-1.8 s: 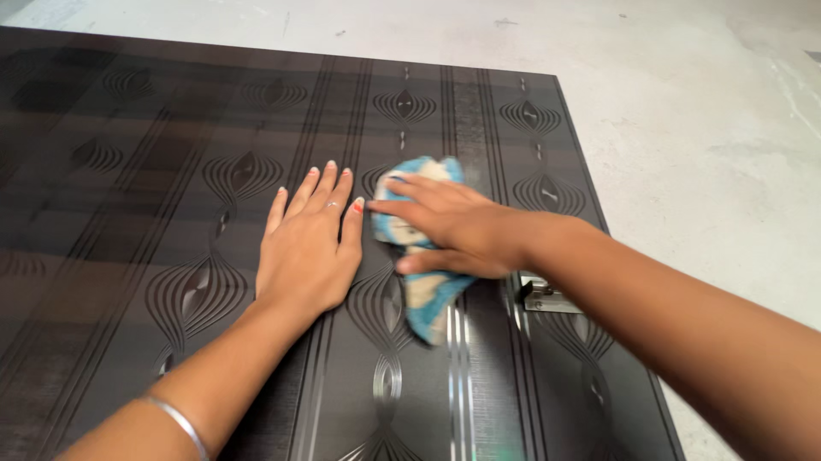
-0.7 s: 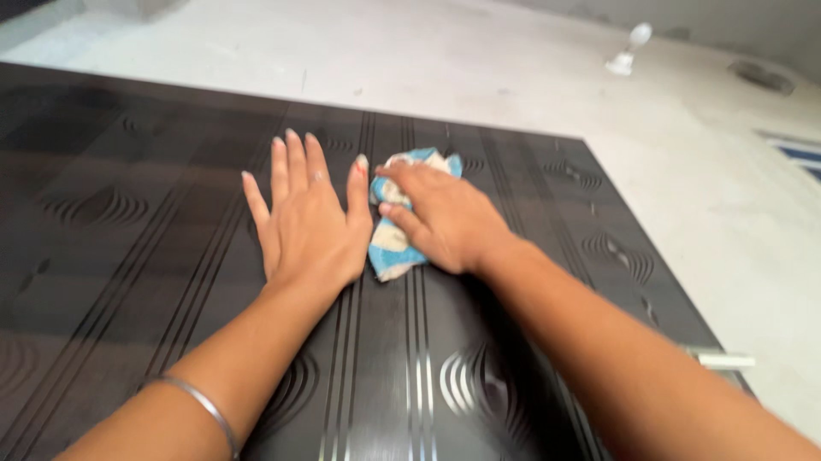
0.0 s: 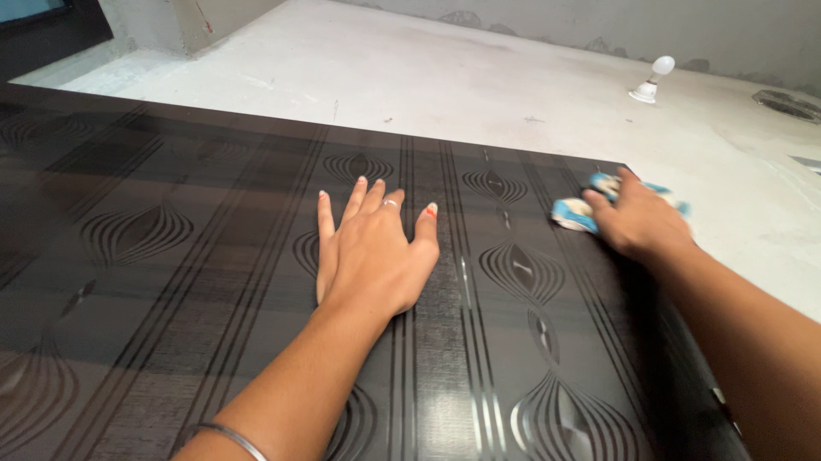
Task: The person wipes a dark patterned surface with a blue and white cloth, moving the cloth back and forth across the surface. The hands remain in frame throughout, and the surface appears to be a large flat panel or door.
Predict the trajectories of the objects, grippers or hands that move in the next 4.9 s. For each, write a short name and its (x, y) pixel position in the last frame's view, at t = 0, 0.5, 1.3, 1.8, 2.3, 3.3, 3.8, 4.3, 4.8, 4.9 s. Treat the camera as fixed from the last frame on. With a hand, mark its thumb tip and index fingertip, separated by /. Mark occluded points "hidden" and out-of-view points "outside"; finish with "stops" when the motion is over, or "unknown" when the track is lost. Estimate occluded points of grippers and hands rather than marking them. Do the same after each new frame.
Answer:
blue and white cloth: (608, 205) (377, 173) (585, 228) (464, 270) (696, 267) (714, 337) (574, 307) (450, 179) (351, 131) (426, 121)
left hand: (427, 214)/(391, 195) (387, 185)/(316, 159) (384, 225)/(319, 181) (361, 234)/(337, 185) (387, 242)/(349, 194) (509, 308)/(447, 247) (419, 341)/(390, 266) (275, 197)/(268, 149) (200, 125)/(210, 98) (188, 115)/(194, 92)
right hand: (589, 193)/(627, 172) (332, 219)/(333, 184) (569, 215)/(589, 192) (447, 278)/(438, 218) (680, 242)/(729, 221) (672, 317)/(749, 286) (557, 316)/(584, 248) (429, 172)/(466, 163) (324, 117)/(357, 102) (403, 104)/(438, 97)

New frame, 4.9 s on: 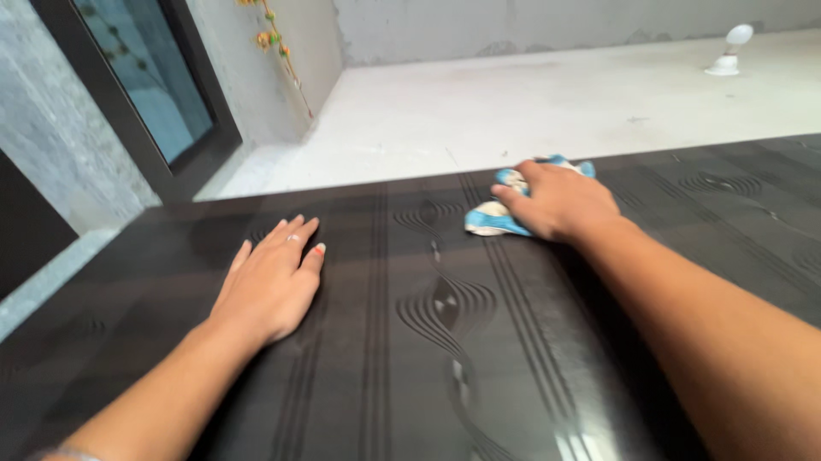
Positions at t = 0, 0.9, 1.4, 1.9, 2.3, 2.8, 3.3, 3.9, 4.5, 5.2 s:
blue and white cloth: (520, 196) (305, 297) (655, 263) (363, 268) outside (166, 268) (195, 238) (273, 205) (125, 217) (242, 250)
left hand: (317, 249)/(309, 221) (252, 268)/(231, 247) (268, 306)/(241, 260) (209, 293)/(166, 236) outside outside outside (69, 241)/(68, 218) outside outside
right hand: (498, 189)/(522, 169) (280, 312)/(299, 257) (621, 263)/(634, 222) (335, 268)/(368, 225) outside (124, 273)/(171, 232) (152, 240)/(203, 206) (238, 204)/(281, 179) (73, 263)/(100, 247) (205, 252)/(242, 217)

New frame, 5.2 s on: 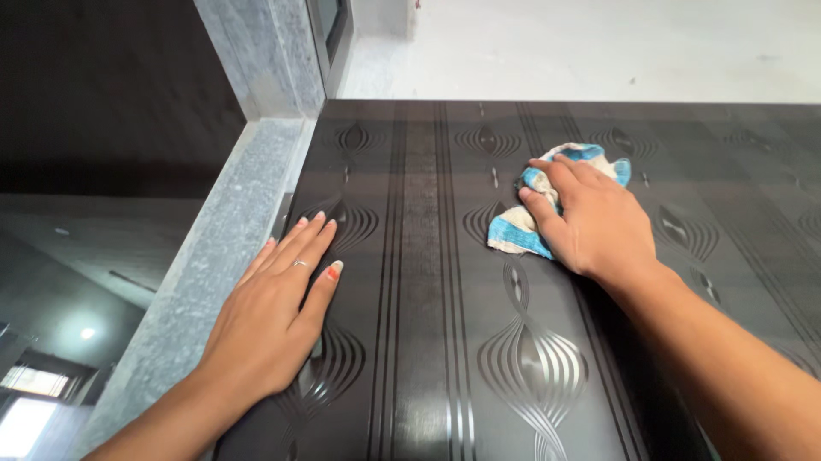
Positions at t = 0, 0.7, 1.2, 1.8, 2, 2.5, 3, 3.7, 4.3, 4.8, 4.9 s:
blue and white cloth: (549, 199) (462, 361) (627, 305) (621, 422) (776, 342) outside outside (383, 442) outside (617, 449) outside
left hand: (335, 268)/(330, 222) (334, 291)/(317, 234) (345, 301)/(344, 257) (390, 329)/(360, 259) (395, 337)/(365, 261) (386, 369)/(365, 287) (371, 418)/(351, 332) (368, 423)/(342, 322) outside/(358, 359) outside/(375, 360) outside/(369, 364)
right hand: (523, 197)/(531, 166) (431, 383)/(432, 297) (591, 298)/(616, 240) outside/(565, 372) (723, 344)/(705, 261) outside outside/(819, 352) outside/(318, 449) outside (574, 458)/(589, 362) outside/(472, 385)

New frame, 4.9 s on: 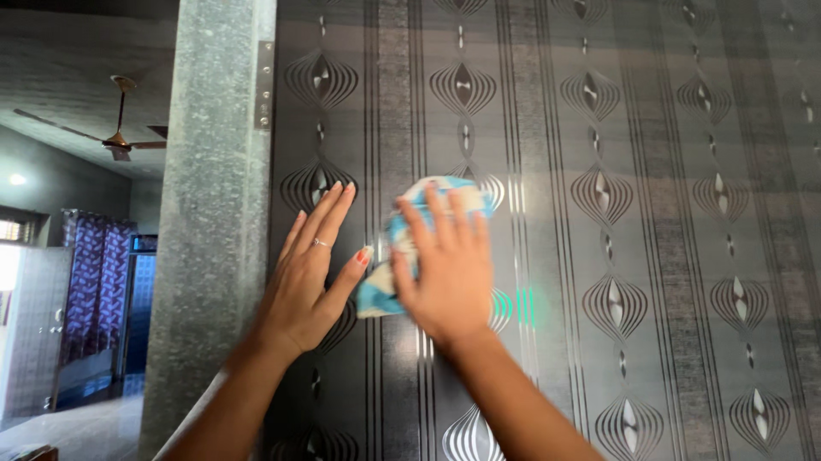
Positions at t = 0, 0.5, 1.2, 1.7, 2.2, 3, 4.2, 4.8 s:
blue and white cloth: (417, 246) (394, 230) (328, 183) (502, 131) (401, 161) (539, 148) (572, 178) (407, 222)
left hand: (364, 255)/(344, 189) (274, 240)/(259, 182) (320, 200)/(305, 137) (362, 147)/(334, 87) (362, 128)/(335, 74) (371, 136)/(348, 83) (378, 175)/(376, 123) (356, 191)/(371, 142)
right hand: (398, 254)/(406, 202) (376, 259)/(364, 207) (298, 226)/(288, 177) (483, 127)/(497, 82) (382, 163)/(385, 112) (520, 138)/(549, 103) (551, 167)/(584, 135) (392, 244)/(376, 192)

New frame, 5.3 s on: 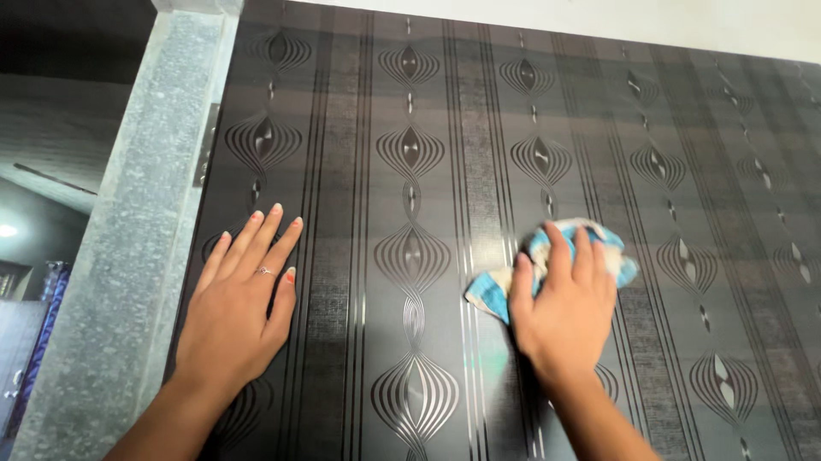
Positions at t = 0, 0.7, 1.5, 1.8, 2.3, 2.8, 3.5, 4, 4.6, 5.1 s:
blue and white cloth: (545, 269) (449, 239) (370, 227) (410, 213) (258, 208) (378, 148) (269, 158) (440, 103) (372, 106) (325, 85)
left hand: (288, 276)/(296, 224) (286, 275)/(273, 215) (302, 253)/(283, 199) (310, 244)/(280, 187) (223, 147)/(210, 105) (275, 157)/(252, 104) (253, 118)/(240, 84) (328, 132)/(297, 94) (302, 103)/(266, 72) (301, 95)/(268, 64)
right hand: (516, 261)/(545, 224) (423, 235)/(444, 192) (346, 236)/(351, 188) (381, 214)/(398, 173) (242, 219)/(240, 172) (357, 148)/(371, 113) (254, 167)/(255, 122) (426, 101)/(446, 69) (373, 96)/(387, 72) (322, 77)/(328, 60)

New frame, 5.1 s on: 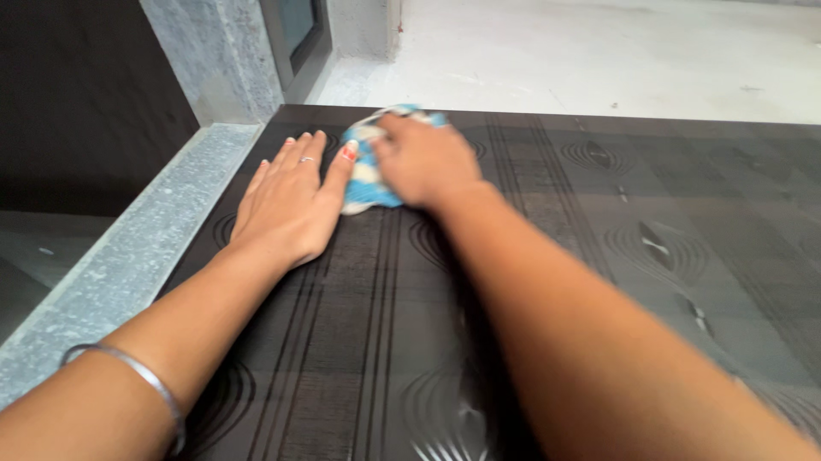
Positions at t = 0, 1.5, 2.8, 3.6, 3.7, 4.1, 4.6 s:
blue and white cloth: (382, 156) (512, 129) (279, 258) (250, 242) (230, 271) (301, 238) (543, 206)
left hand: (350, 152)/(315, 133) (345, 165)/(311, 137) (288, 163)/(267, 130) (140, 94)/(224, 105) (207, 142)/(226, 133) (278, 202)/(261, 164) (289, 227)/(276, 174)
right hand: (379, 140)/(386, 131) (514, 108)/(528, 98) (264, 243)/(285, 217) (231, 201)/(254, 190) (220, 221)/(232, 208) (262, 195)/(284, 181) (555, 167)/(586, 170)

